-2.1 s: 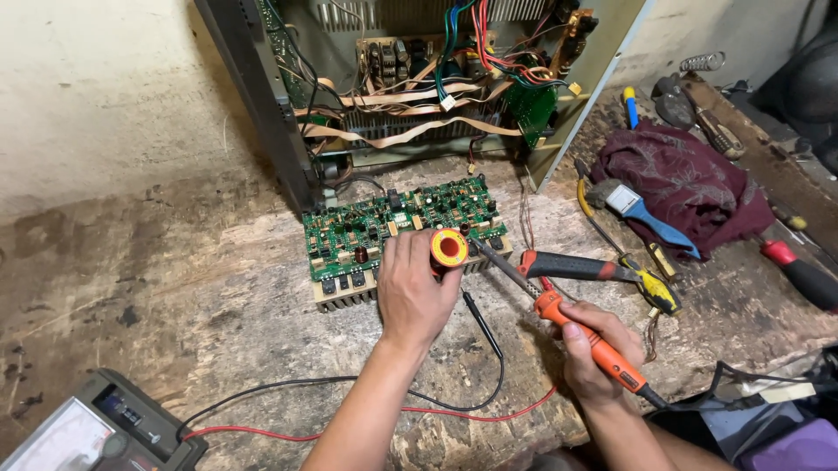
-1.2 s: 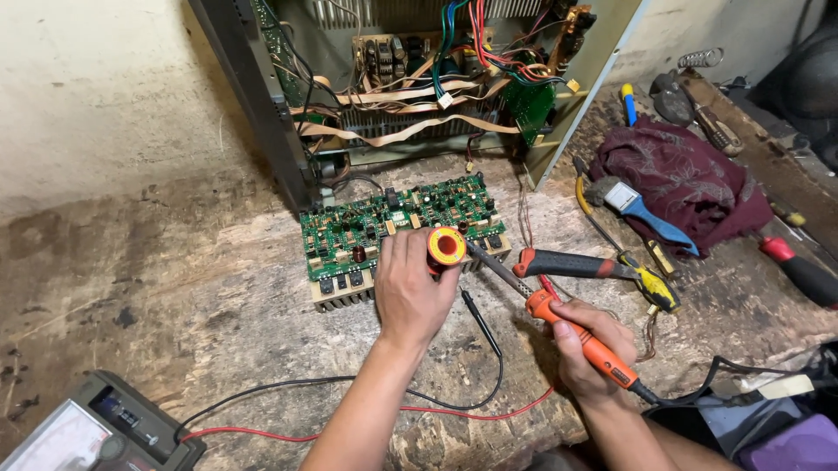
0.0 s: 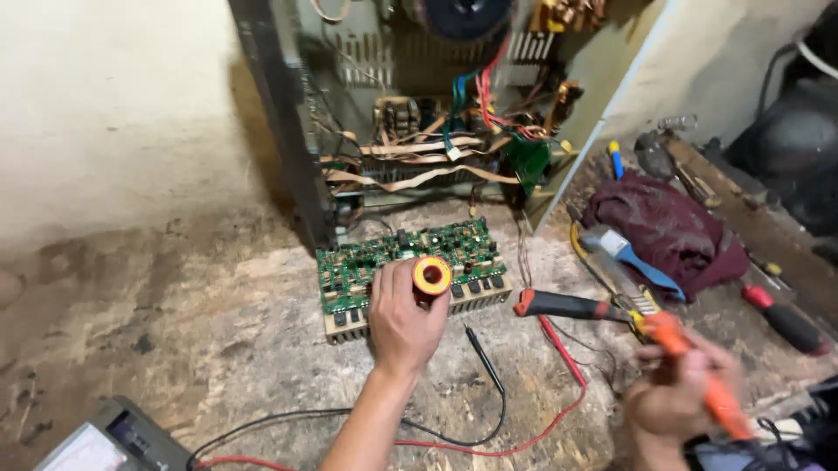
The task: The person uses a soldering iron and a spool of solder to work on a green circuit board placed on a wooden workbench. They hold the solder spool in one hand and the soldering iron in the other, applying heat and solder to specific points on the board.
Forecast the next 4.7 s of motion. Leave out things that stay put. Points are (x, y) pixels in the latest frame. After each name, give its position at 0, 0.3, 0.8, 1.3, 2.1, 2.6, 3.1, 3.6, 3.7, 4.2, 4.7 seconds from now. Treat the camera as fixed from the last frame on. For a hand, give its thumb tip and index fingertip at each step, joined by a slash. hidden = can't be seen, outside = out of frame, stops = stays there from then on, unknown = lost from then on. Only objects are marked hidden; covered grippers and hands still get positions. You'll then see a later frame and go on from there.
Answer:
orange soldering iron: (674, 344) (703, 237) (629, 313) (550, 287) (549, 295) (533, 313) (526, 312) (524, 310) stops
red and yellow solder spool: (432, 276) (402, 264) (314, 246) (486, 309) (343, 299) (377, 304) (377, 301) (382, 302) stops
left hand: (444, 279)/(420, 263) (419, 264)/(386, 254) (340, 243)/(318, 248) (508, 322)/(483, 300) (365, 303)/(341, 282) (383, 304)/(367, 283) stops
right hand: (690, 348)/(686, 331) (696, 249)/(709, 231) (637, 326)/(631, 306) (543, 317)/(545, 294) (570, 304)/(562, 272) (556, 317)/(541, 303) (547, 318)/(534, 300) (543, 312)/(531, 299) stops

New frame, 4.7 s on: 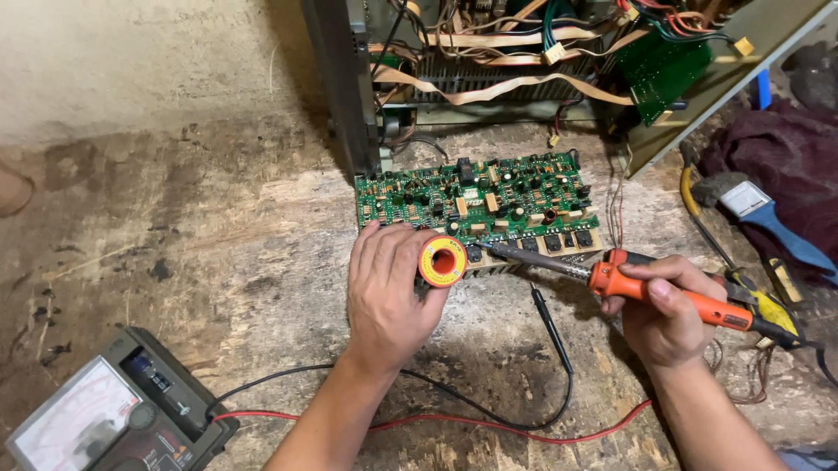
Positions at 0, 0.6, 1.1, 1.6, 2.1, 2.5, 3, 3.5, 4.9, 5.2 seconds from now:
orange soldering iron: (619, 283) (622, 287) (620, 287) (639, 286) (626, 320) (609, 321) stops
left hand: (447, 265)/(429, 237) (451, 265)/(429, 237) (451, 266)/(429, 236) (445, 266)/(420, 237) (454, 268)/(430, 237) (458, 266)/(436, 235) stops
right hand: (651, 288)/(629, 273) (654, 291)/(634, 275) (651, 293)/(633, 274) (680, 297)/(659, 278) (661, 335)/(644, 309) (639, 336)/(623, 308) (638, 336)/(624, 311) (632, 332)/(618, 310) (643, 341)/(629, 312) (639, 340)/(624, 311)

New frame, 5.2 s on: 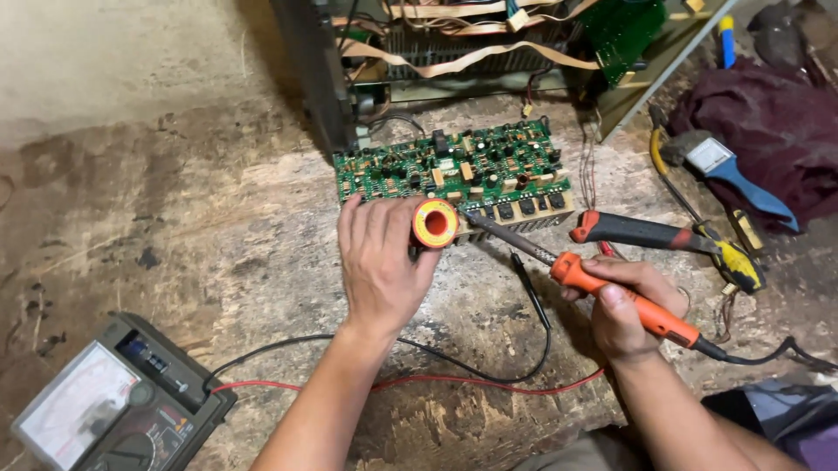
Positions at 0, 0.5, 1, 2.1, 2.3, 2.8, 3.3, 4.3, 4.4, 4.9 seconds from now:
orange soldering iron: (580, 277) (575, 280) (576, 278) (572, 270) (581, 265) (614, 255) (620, 272) (613, 277) stops
red and yellow solder spool: (435, 224) (429, 223) (411, 217) (508, 286) (510, 298) (466, 271) (445, 248) stops
left hand: (440, 231)/(415, 202) (438, 228)/(415, 201) (423, 221)/(394, 200) (540, 309)/(512, 280) (551, 324)/(530, 294) (491, 272)/(462, 259) (460, 250)/(427, 240) stops
right hand: (608, 288)/(595, 264) (608, 292)/(592, 269) (602, 290)/(592, 266) (558, 300)/(570, 283) (567, 289)/(583, 278) (618, 303)/(621, 265) (652, 286)/(637, 263) (640, 286)/(632, 263) stops

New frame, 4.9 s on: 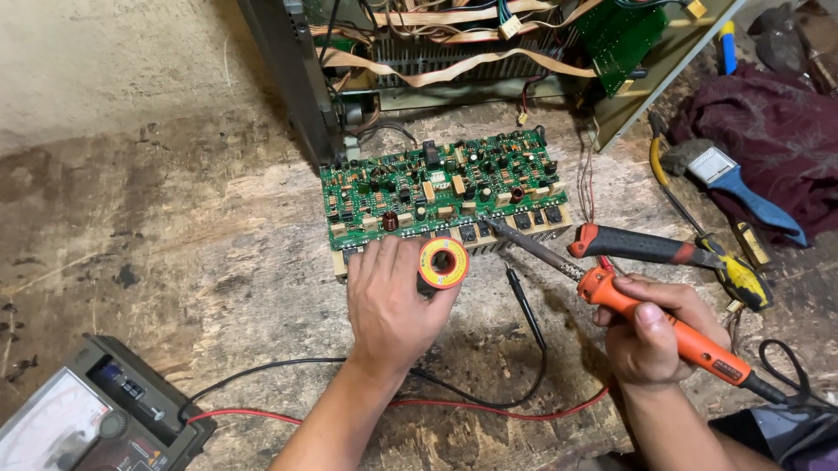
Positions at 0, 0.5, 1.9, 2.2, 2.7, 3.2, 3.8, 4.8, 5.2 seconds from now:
orange soldering iron: (614, 297) (614, 298) (617, 298) (618, 298) (622, 298) (666, 285) (701, 308) (656, 313) (654, 314)
red and yellow solder spool: (441, 263) (443, 263) (440, 262) (440, 261) (441, 261) (425, 255) (500, 218) (506, 223) (508, 225)
left hand: (458, 265)/(422, 254) (460, 263)/(424, 256) (458, 264)/(421, 254) (460, 264)/(422, 254) (457, 263)/(422, 254) (445, 261)/(420, 244) (514, 225)/(494, 202) (509, 247)/(492, 216) (510, 250)/(493, 218)
right hand: (644, 309)/(633, 281) (641, 310)/(632, 283) (648, 312)/(636, 282) (648, 311)/(637, 282) (654, 312)/(642, 282) (708, 297)/(677, 267) (732, 317)/(713, 283) (683, 328)/(667, 297) (684, 327)/(668, 298)

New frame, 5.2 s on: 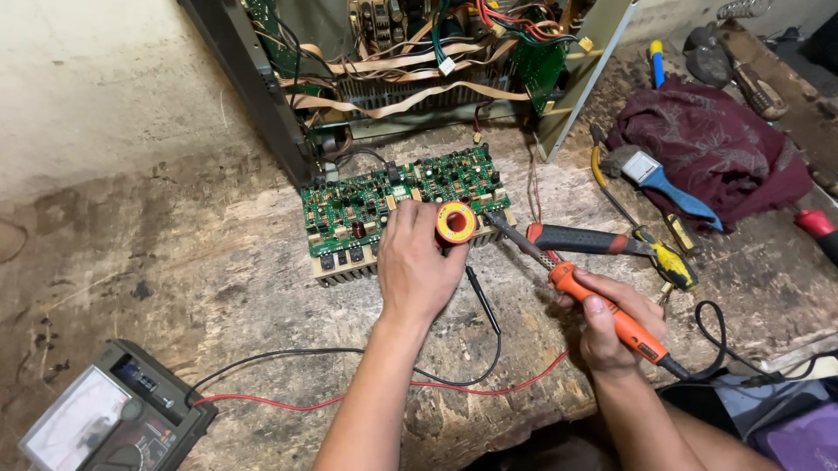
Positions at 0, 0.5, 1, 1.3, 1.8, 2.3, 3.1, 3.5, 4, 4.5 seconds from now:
orange soldering iron: (576, 289) (574, 291) (571, 292) (572, 292) (578, 291) (576, 292) (575, 293) (575, 293) (560, 300) (556, 300)
left hand: (458, 245)/(441, 218) (458, 242)/(440, 217) (459, 240)/(441, 217) (456, 241)/(440, 217) (459, 239)/(441, 217) (465, 239)/(445, 217) (466, 238)/(446, 218) (464, 236)/(446, 216) (474, 235)/(444, 216) (474, 234)/(447, 213)
right hand: (598, 297)/(588, 275) (592, 297)/(583, 276) (588, 299)/(577, 278) (590, 298)/(580, 278) (600, 300)/(588, 279) (594, 300)/(582, 280) (595, 299)/(583, 279) (597, 302)/(585, 281) (568, 313)/(562, 295) (562, 315)/(554, 297)

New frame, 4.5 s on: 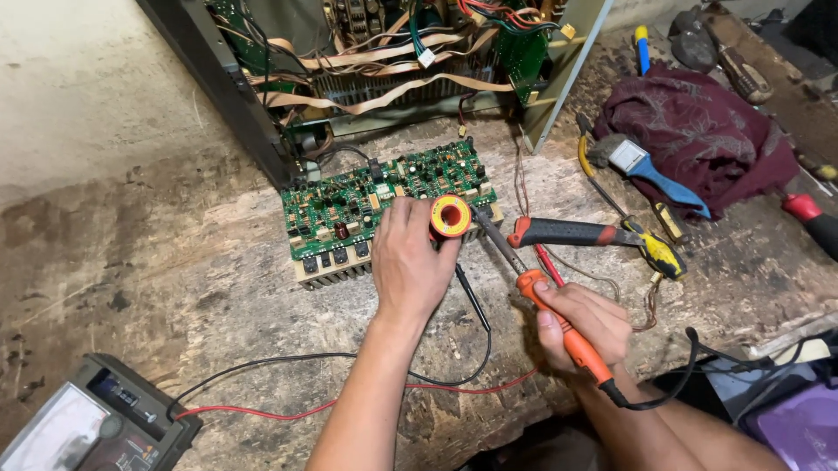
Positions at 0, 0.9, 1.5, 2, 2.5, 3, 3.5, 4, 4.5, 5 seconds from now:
red and yellow solder spool: (450, 217) (450, 217) (447, 212) (442, 209) (451, 210) (454, 208) (463, 205) (464, 204) (464, 203) (432, 190)
left hand: (458, 231)/(430, 209) (456, 230)/(429, 209) (459, 226)/(427, 208) (452, 220)/(424, 206) (459, 223)/(430, 202) (458, 224)/(433, 197) (459, 221)/(443, 193) (457, 217)/(447, 196) (458, 215)/(446, 195) (441, 203)/(411, 185)
right hand: (548, 311)/(540, 293) (551, 312)/(543, 293) (550, 309)/(544, 291) (567, 308)/(560, 288) (556, 306)/(552, 288) (552, 308)/(545, 290) (551, 307)/(544, 290) (550, 306)/(542, 286) (551, 305)/(540, 285) (554, 307)/(549, 287)

